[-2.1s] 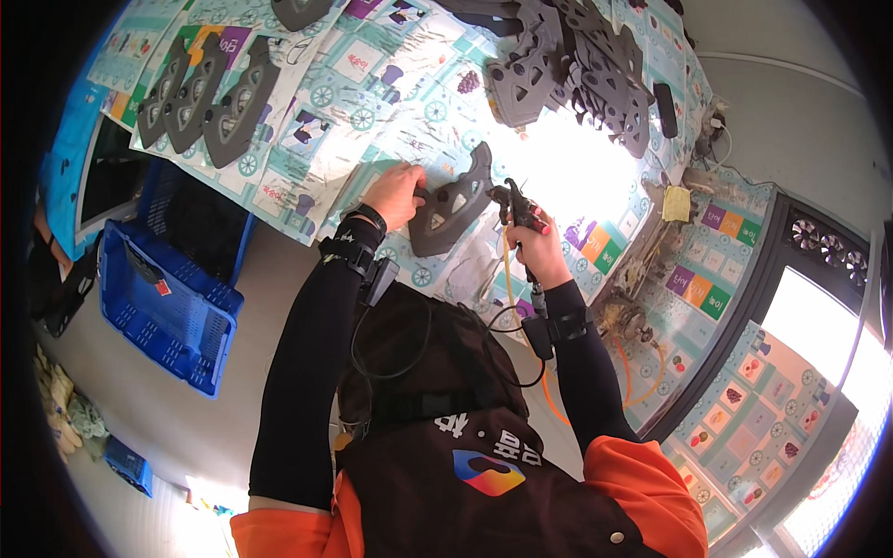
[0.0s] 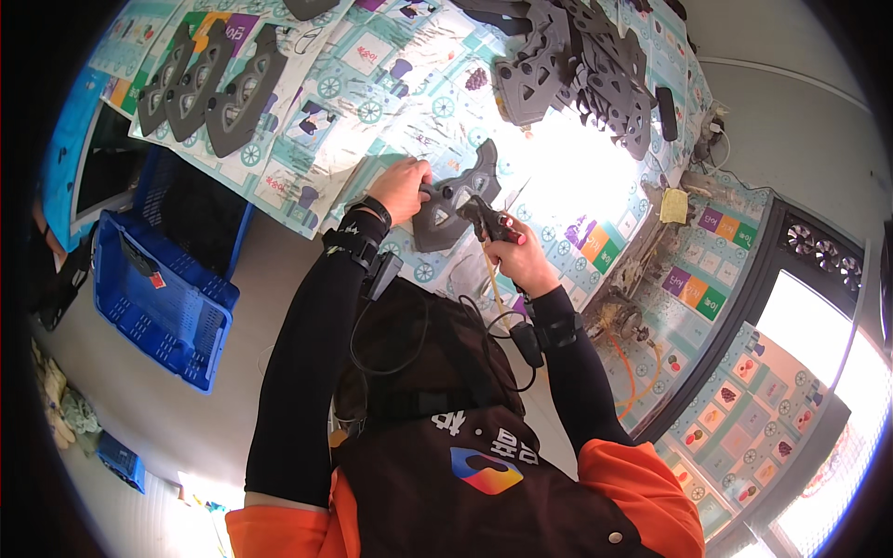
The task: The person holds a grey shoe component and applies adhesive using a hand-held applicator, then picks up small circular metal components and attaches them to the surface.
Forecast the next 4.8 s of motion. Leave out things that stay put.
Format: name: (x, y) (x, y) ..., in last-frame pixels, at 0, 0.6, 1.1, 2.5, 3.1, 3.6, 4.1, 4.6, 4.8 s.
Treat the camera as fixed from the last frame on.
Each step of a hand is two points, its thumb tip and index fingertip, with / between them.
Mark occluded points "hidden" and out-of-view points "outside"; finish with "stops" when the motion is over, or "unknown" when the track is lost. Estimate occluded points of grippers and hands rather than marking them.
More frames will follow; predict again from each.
hand-held adhesive applicator gun: (490, 222) (482, 222) (565, 241) (560, 287) (565, 273) (478, 266) (474, 262) (470, 259) (477, 256)
grey shoe component: (455, 204) (459, 201) (471, 200) outside stops
grey shoe component: (529, 77) (529, 77) (529, 77) (533, 87) (470, 192) (462, 211) stops
left hand: (426, 194)/(425, 180) (428, 195)/(429, 180) (443, 200)/(442, 190) (514, 104)/(502, 73) (442, 184)/(435, 171) (428, 210)/(423, 194) stops
right hand: (491, 247)/(490, 236) (485, 248)/(480, 233) (561, 260)/(565, 247) (552, 301)/(570, 285) (558, 299)/(563, 265) (482, 285)/(478, 267) stops

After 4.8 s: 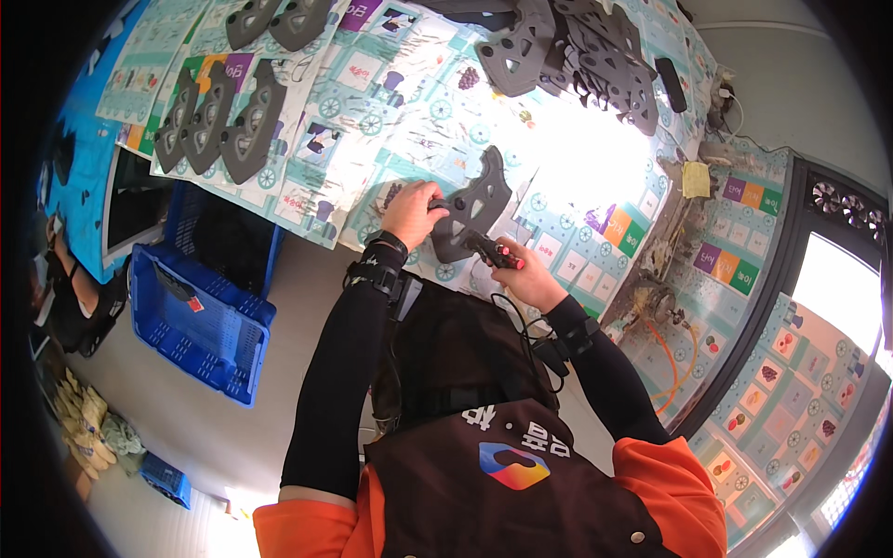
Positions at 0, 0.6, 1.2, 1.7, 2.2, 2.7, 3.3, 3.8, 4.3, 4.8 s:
hand-held adhesive applicator gun: (493, 251) (510, 240) (525, 225) (532, 217) (528, 211) (526, 221) (517, 220) (508, 235) (498, 235) (488, 242)
right hand: (496, 274)/(492, 256) (508, 263)/(504, 240) (520, 248)/(519, 235) (526, 238)/(525, 224) (523, 235)/(521, 219) (524, 244)/(522, 233) (514, 243)/(511, 231) (509, 257)/(505, 242) (500, 258)/(495, 243) (498, 264)/(491, 246)

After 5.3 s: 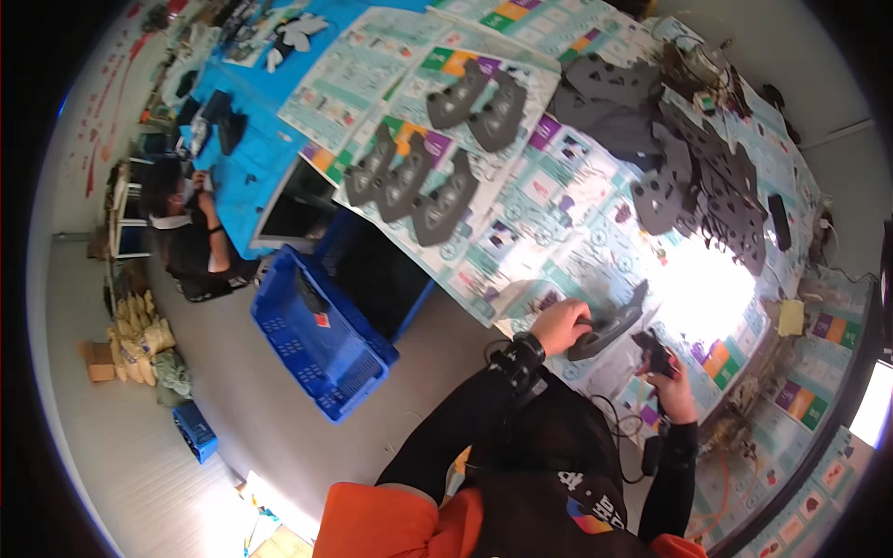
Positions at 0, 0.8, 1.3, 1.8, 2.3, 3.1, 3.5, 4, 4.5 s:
hand-held adhesive applicator gun: (654, 354) (691, 365) (680, 387) (691, 397) (614, 375) (600, 367) (605, 364) (618, 358) (629, 351)
grey shoe component: (611, 324) (404, 99) stops
grey shoe component: (661, 193) (661, 193) (653, 188) (667, 239) (602, 326) stops
left hand: (583, 323)/(579, 313) (392, 81)/(371, 81) (639, 208)/(625, 182) (634, 240)/(632, 227) (577, 324)/(570, 308) stops
right hand: (648, 377)/(648, 354) (682, 380)/(685, 360) (671, 407)/(678, 385) (679, 412)/(689, 386) (615, 393)/(616, 379) (603, 385)/(603, 364) (607, 384)/(607, 367) (615, 379)/(617, 359) (624, 371)/(626, 354)

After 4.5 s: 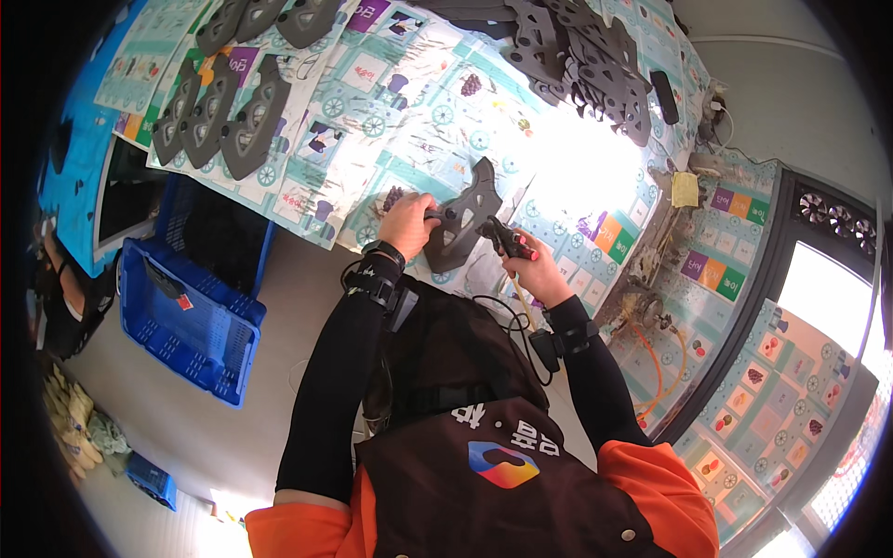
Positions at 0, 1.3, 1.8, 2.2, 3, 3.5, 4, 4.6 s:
hand-held adhesive applicator gun: (507, 240) (519, 217) (517, 227) (509, 225) (493, 242) (482, 242) (483, 256) (577, 241)
grey shoe component: (463, 219) (461, 220) (462, 220) (461, 220) (463, 219) (462, 217) (461, 215) (405, 198)
right hand: (506, 263)/(503, 244) (515, 242)/(511, 223) (513, 249)/(511, 237) (507, 248)/(504, 235) (499, 265)/(496, 253) (489, 262)/(482, 242) (491, 279)/(485, 256) (565, 255)/(571, 240)

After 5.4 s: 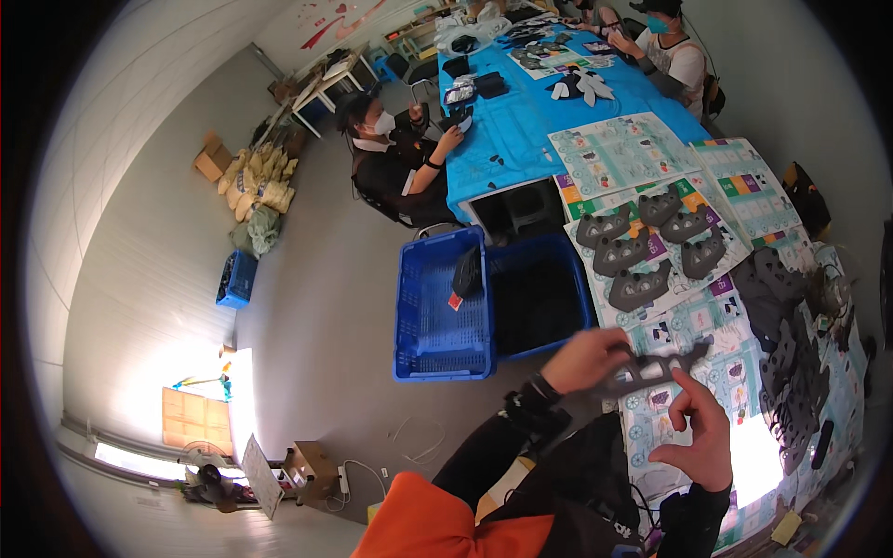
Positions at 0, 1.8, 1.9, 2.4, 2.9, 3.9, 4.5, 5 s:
grey shoe component: (650, 371) (564, 331) (560, 324) (539, 320) (551, 319) (561, 319) (575, 326) (535, 288)
left hand: (619, 356)/(623, 344) (543, 318)/(546, 307) (536, 314)/(538, 303) (517, 317)/(517, 309) (527, 320)/(528, 312) (542, 316)/(544, 308) (553, 317)/(556, 308) (516, 287)/(514, 281)
right hand: (644, 463)/(673, 372) (610, 337)/(627, 301) (617, 347)/(625, 315) (639, 399)/(633, 408) (658, 397)/(647, 401) (688, 455)/(689, 398) (674, 434)/(665, 414) (690, 416)/(712, 351)

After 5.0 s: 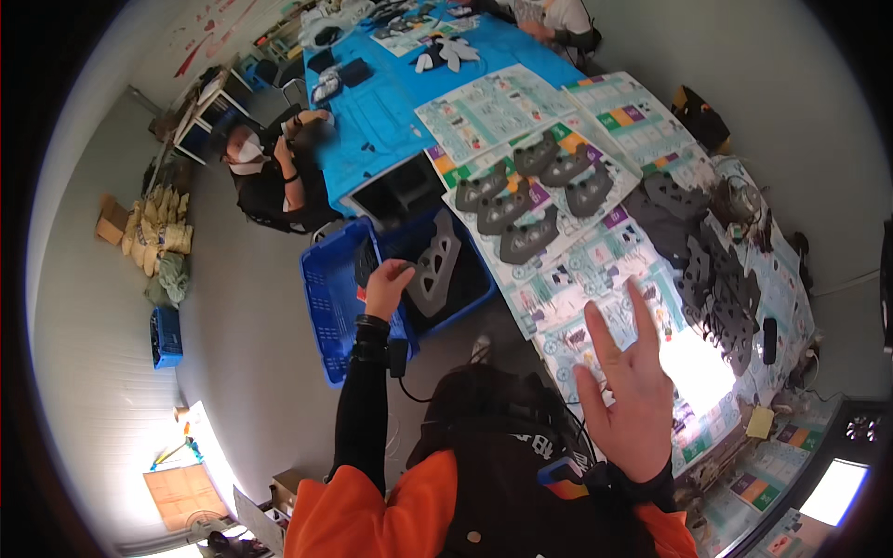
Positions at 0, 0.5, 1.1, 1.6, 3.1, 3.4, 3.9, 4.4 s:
hand-held adhesive applicator gun: hidden hidden hidden (645, 349) (654, 436) (654, 434) (667, 460) (650, 436)
grey shoe component: (434, 268) (437, 279) (422, 191) (480, 150) (504, 148) stops
grey shoe component: hidden hidden hidden hidden (691, 277) (689, 274) (519, 319) (590, 361)
left hand: (414, 271)/(412, 266) (413, 280)/(411, 278) (402, 193)/(404, 190) (451, 139)/(447, 137) (679, 294)/(665, 278) (680, 295)/(672, 278) (513, 303)/(514, 299) (577, 346)/(580, 339)
right hand: (587, 367)/(592, 305) (585, 387)/(586, 361) (593, 310)/(589, 301) (615, 353)/(611, 348) (629, 454)/(655, 446) (635, 452)/(656, 441) (651, 472)/(656, 461) (638, 450)/(645, 437)

